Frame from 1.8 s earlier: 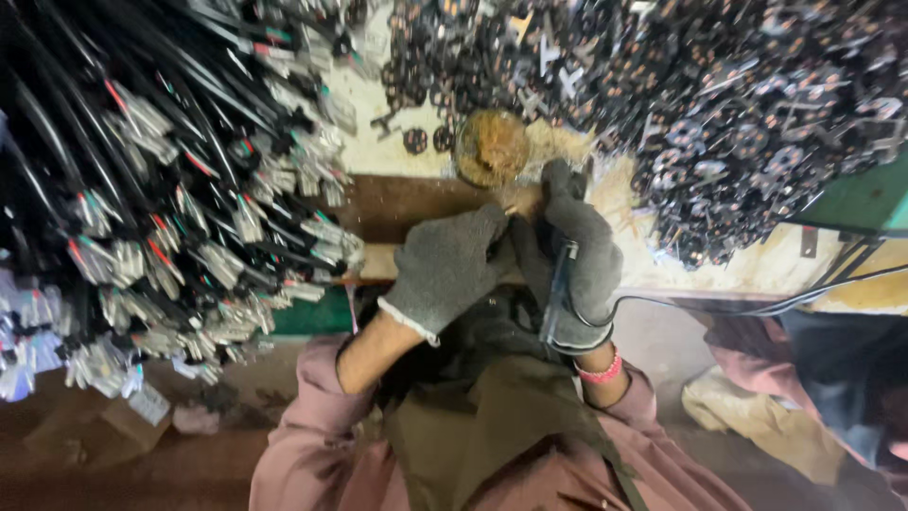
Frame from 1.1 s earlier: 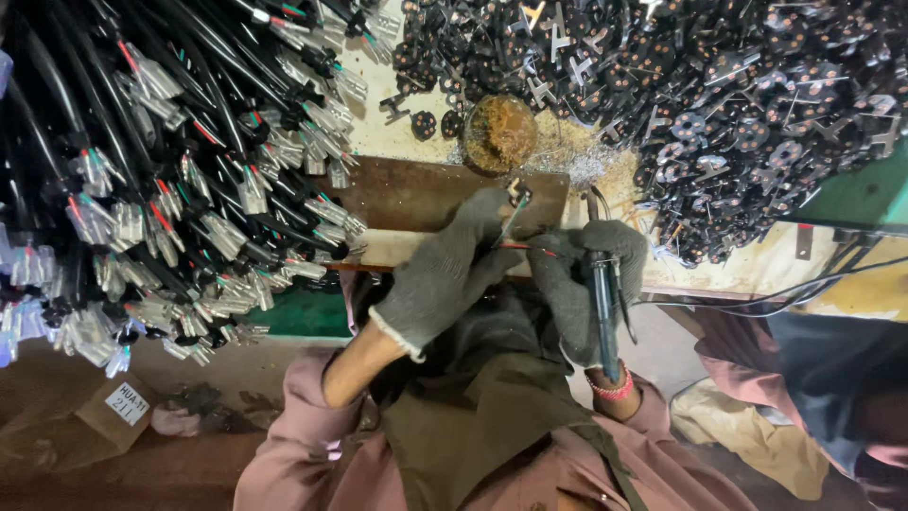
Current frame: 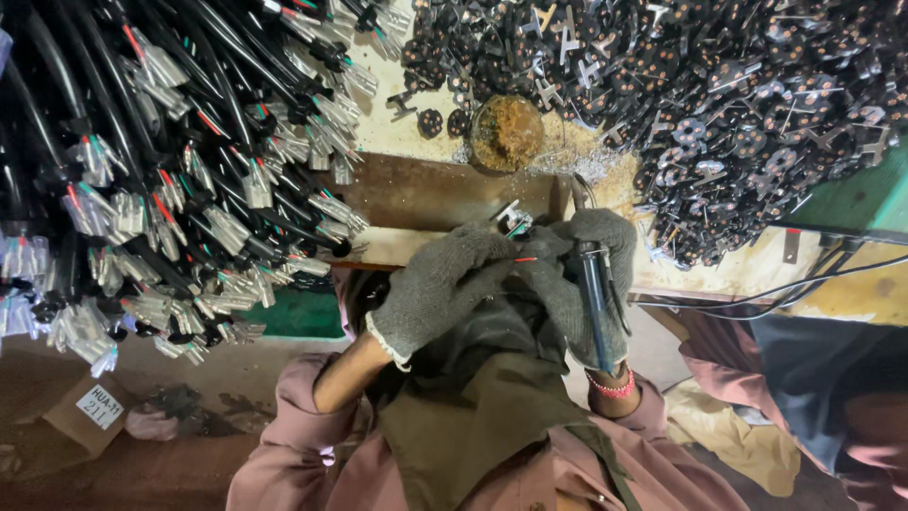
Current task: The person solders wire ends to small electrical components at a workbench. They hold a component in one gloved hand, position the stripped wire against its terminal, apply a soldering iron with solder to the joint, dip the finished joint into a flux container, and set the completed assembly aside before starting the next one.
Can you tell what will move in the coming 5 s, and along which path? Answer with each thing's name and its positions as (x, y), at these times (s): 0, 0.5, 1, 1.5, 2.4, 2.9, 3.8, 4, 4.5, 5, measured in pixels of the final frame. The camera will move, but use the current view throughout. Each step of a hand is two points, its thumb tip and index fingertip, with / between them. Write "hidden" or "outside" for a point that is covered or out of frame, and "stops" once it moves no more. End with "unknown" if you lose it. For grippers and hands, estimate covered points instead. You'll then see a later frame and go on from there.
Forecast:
blue-handled soldering iron: (592, 275) (598, 311) (600, 287) (564, 282) (564, 286) (566, 278) (564, 276) (591, 299) (563, 312) (566, 305)
black cable with colored wires: (518, 255) (509, 234) (471, 129) (508, 266) (491, 244) (509, 244) (511, 235) (510, 232) stops
black round terminal disc: (514, 220) (496, 205) (441, 83) (508, 231) (476, 209) (512, 226) stops
left hand: (506, 270)/(508, 253) (498, 239)/(497, 232) (475, 148)/(468, 139) (490, 267)/(487, 257) (477, 249)/(477, 240) (492, 253)/(499, 231) (502, 240)/(497, 230) (504, 239)/(499, 228) (507, 242)/(501, 231) (507, 252)/(509, 229)
right hand: (528, 265)/(575, 232) (541, 250)/(561, 241) (554, 247)/(591, 245) (518, 258)/(550, 235) (519, 253)/(539, 239) (524, 248)/(539, 224) (519, 253)/(525, 216) (538, 278)/(548, 241) (532, 297)/(546, 272) (529, 294)/(546, 270)

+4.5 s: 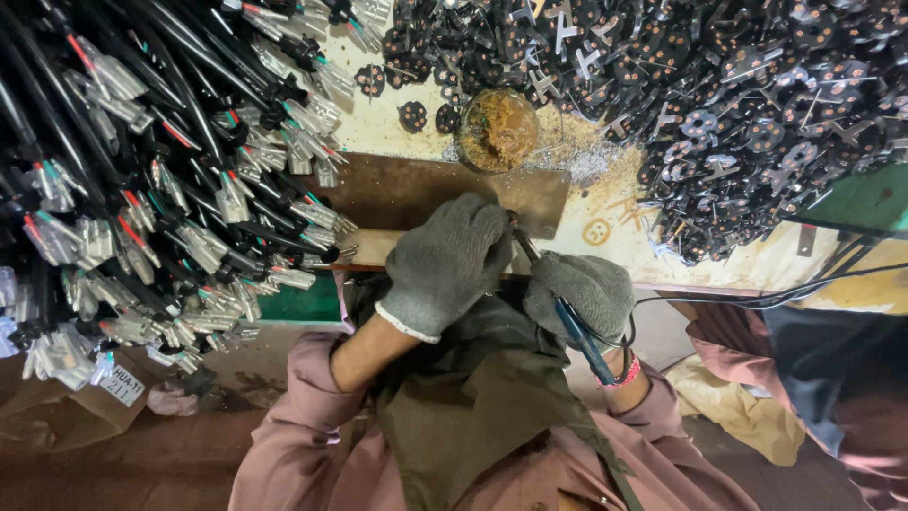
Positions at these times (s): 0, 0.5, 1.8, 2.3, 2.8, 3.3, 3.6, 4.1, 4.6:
blue-handled soldering iron: (563, 308) (567, 301) (579, 291) (570, 300) (659, 318) (610, 191) (597, 224) (580, 271) (564, 257)
black cable with colored wires: (508, 221) (507, 219) hidden hidden hidden (479, 198) (478, 198) (478, 200) (477, 191)
black round terminal disc: (512, 219) (511, 218) (513, 222) (510, 220) (495, 207) (484, 195) (488, 198) (483, 200) (483, 190)
left hand: (505, 236)/(498, 224) (505, 246)/(506, 223) (506, 246)/(505, 224) (505, 254)/(502, 231) (489, 224)/(486, 217) (474, 197)/(464, 213) (484, 213)/(475, 212) (474, 210)/(471, 206) (471, 200)/(465, 202)
right hand: (531, 291)/(546, 267) (529, 288)/(546, 264) (542, 270)/(559, 255) (541, 274)/(557, 262) (587, 276)/(614, 268) (574, 143)/(603, 131) (568, 151)/(590, 149) (544, 217)/(589, 203) (544, 223)/(557, 202)

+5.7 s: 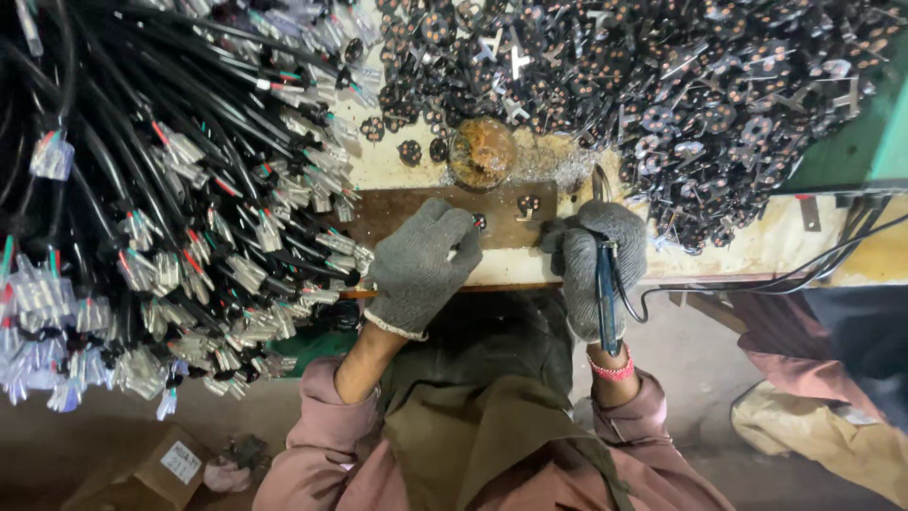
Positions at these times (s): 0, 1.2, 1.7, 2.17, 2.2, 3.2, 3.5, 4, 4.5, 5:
blue-handled soldering iron: (606, 267) (628, 249) (617, 249) (651, 270) (661, 275) (585, 297) (576, 291) (568, 303) (581, 310) (570, 270)
black cable with colored wires: (474, 224) (608, 61) hidden hidden hidden hidden hidden hidden hidden hidden
black cable with colored wires: hidden hidden hidden (522, 284) (523, 289) (476, 263) (478, 260) (490, 272) (504, 269) (475, 190)
left hand: (470, 234)/(466, 233) (539, 169)/(546, 130) (304, 226)/(282, 179) (444, 333)/(451, 299) (450, 337)/(459, 300) (478, 275)/(471, 251) (472, 276)/(472, 266) (477, 284)/(480, 273) (502, 272)/(498, 266) (475, 200)/(464, 198)
right hand: (574, 237)/(582, 225) (579, 215)/(593, 178) (582, 213)/(615, 181) (617, 243)/(577, 213) (608, 243)/(577, 216) (511, 273)/(521, 257) (493, 274)/(498, 261) (505, 299)/(511, 273) (529, 259)/(549, 257) (518, 228)/(541, 208)

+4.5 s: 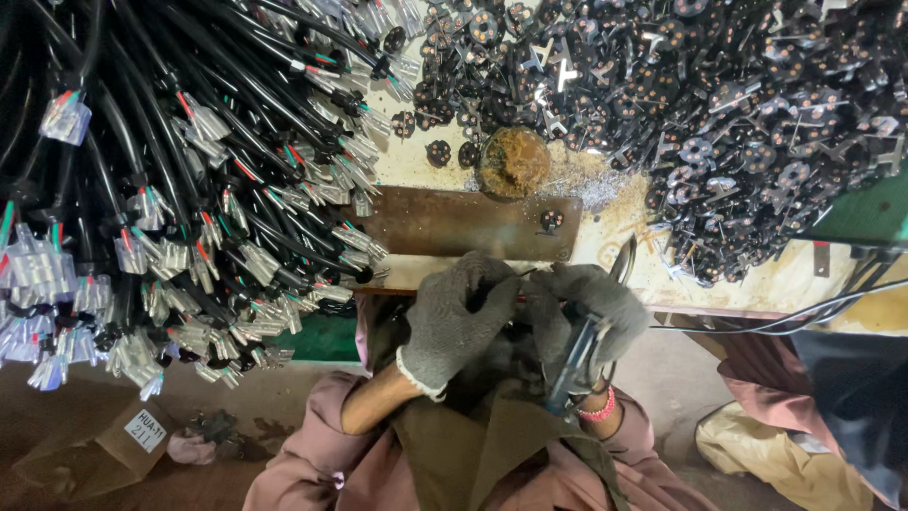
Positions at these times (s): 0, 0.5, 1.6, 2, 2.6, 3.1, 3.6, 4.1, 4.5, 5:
blue-handled soldering iron: (590, 331) (582, 289) (561, 298) (575, 328) (557, 324) (564, 318) (570, 324) (557, 327) (563, 316) (564, 319)
black round terminal disc: (550, 220) hidden (515, 233) (506, 227) stops
black cable with colored wires: (516, 281) (499, 199) (491, 241) (498, 236) hidden hidden hidden hidden hidden hidden
left hand: (515, 285)/(510, 277) (498, 209)/(487, 206) (482, 244)/(472, 239) (495, 250)/(485, 248) (507, 246)/(493, 246) (505, 245)/(497, 240) (504, 251)/(501, 241) stops
right hand: (542, 274)/(563, 274) (534, 241)/(560, 223) (514, 255)/(543, 234) (545, 302)/(555, 284) (523, 310)/(538, 285) (528, 309)/(544, 279) (532, 312)/(545, 284) (530, 304)/(539, 284) (534, 301)/(548, 279) (530, 309)/(545, 281)

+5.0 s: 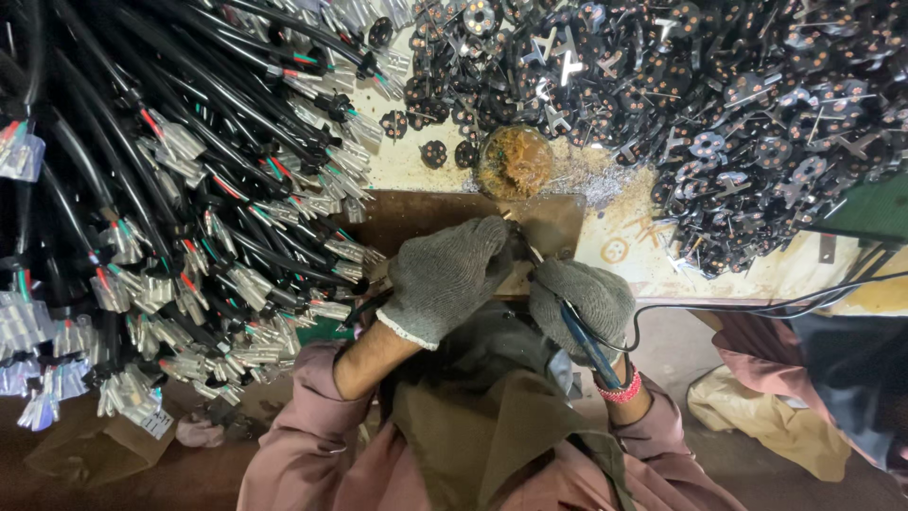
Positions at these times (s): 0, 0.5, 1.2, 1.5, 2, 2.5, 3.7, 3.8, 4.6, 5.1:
blue-handled soldering iron: (567, 312) (650, 313) (558, 269) (568, 311) (585, 299) (583, 322) (602, 293) (602, 295) (561, 299) (566, 292)
black round terminal disc: (511, 223) (507, 228) (511, 225) (495, 236) (496, 230) (502, 244) (441, 103) (436, 153) (511, 240) (513, 239)
black cable with colored wires: hidden hidden hidden (490, 258) (501, 257) (506, 280) (479, 156) (473, 209) (510, 250) (510, 246)
left hand: (503, 252)/(498, 240) (498, 244)/(494, 242) (512, 251)/(496, 240) (490, 246)/(489, 237) (497, 275)/(496, 257) (497, 290)/(497, 279) (481, 164)/(478, 160) (475, 215)/(469, 207) (503, 262)/(500, 250) (503, 254)/(499, 242)
right hand: (532, 302)/(547, 275) (642, 282)/(635, 266) (534, 242)/(569, 227) (516, 275)/(540, 251) (525, 268)/(533, 255) (561, 288)/(564, 266) (560, 256)/(593, 252) (555, 255)/(573, 247) (520, 266)/(535, 241) (520, 264)/(521, 228)

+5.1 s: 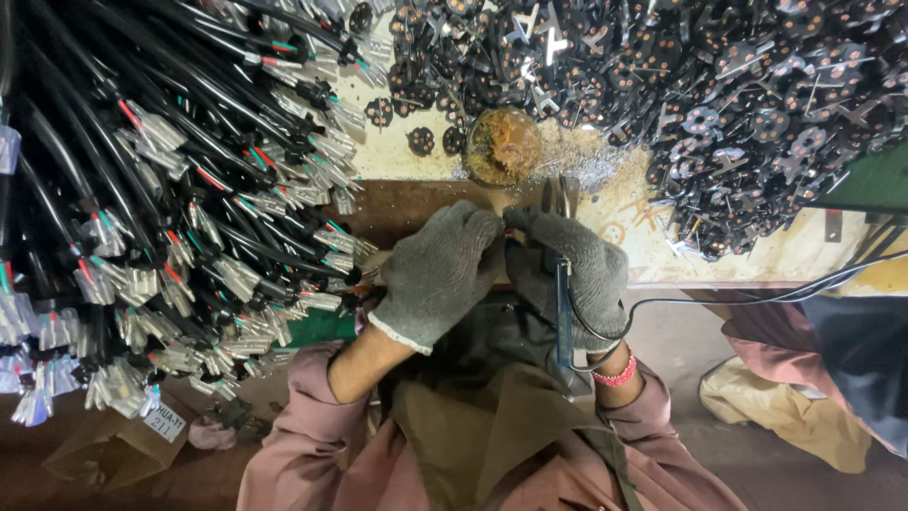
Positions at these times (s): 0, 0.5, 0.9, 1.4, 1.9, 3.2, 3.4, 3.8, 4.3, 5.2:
blue-handled soldering iron: (563, 280) (581, 310) (558, 317) (570, 307) (568, 311) (581, 310) (696, 355) (601, 175) (598, 281) (558, 272)
black round terminal disc: (508, 227) (507, 228) (507, 228) (509, 226) (510, 230) (512, 232) (472, 226) (481, 223) (480, 221) (499, 229)
black cable with colored wires: (505, 234) (503, 232) (503, 232) hidden hidden hidden hidden (475, 226) (475, 222) hidden
black round terminal disc: hidden hidden hidden hidden hidden hidden hidden hidden (553, 215) (573, 154)
left hand: (498, 242)/(494, 231) (492, 234)/(484, 236) (500, 235)/(489, 232) (500, 245)/(497, 232) (501, 254)/(495, 235) (501, 241)/(493, 234) (475, 240)/(466, 235) (473, 237)/(466, 233) (468, 233)/(460, 235) (472, 266)/(469, 245)
right hand: (516, 252)/(516, 216) (544, 272)/(549, 256) (528, 306)/(538, 277) (528, 304)/(541, 273) (533, 296)/(542, 275) (545, 289)/(556, 271) (611, 284)/(623, 271) (575, 144)/(601, 131) (556, 236)/(583, 217) (525, 239)/(552, 212)

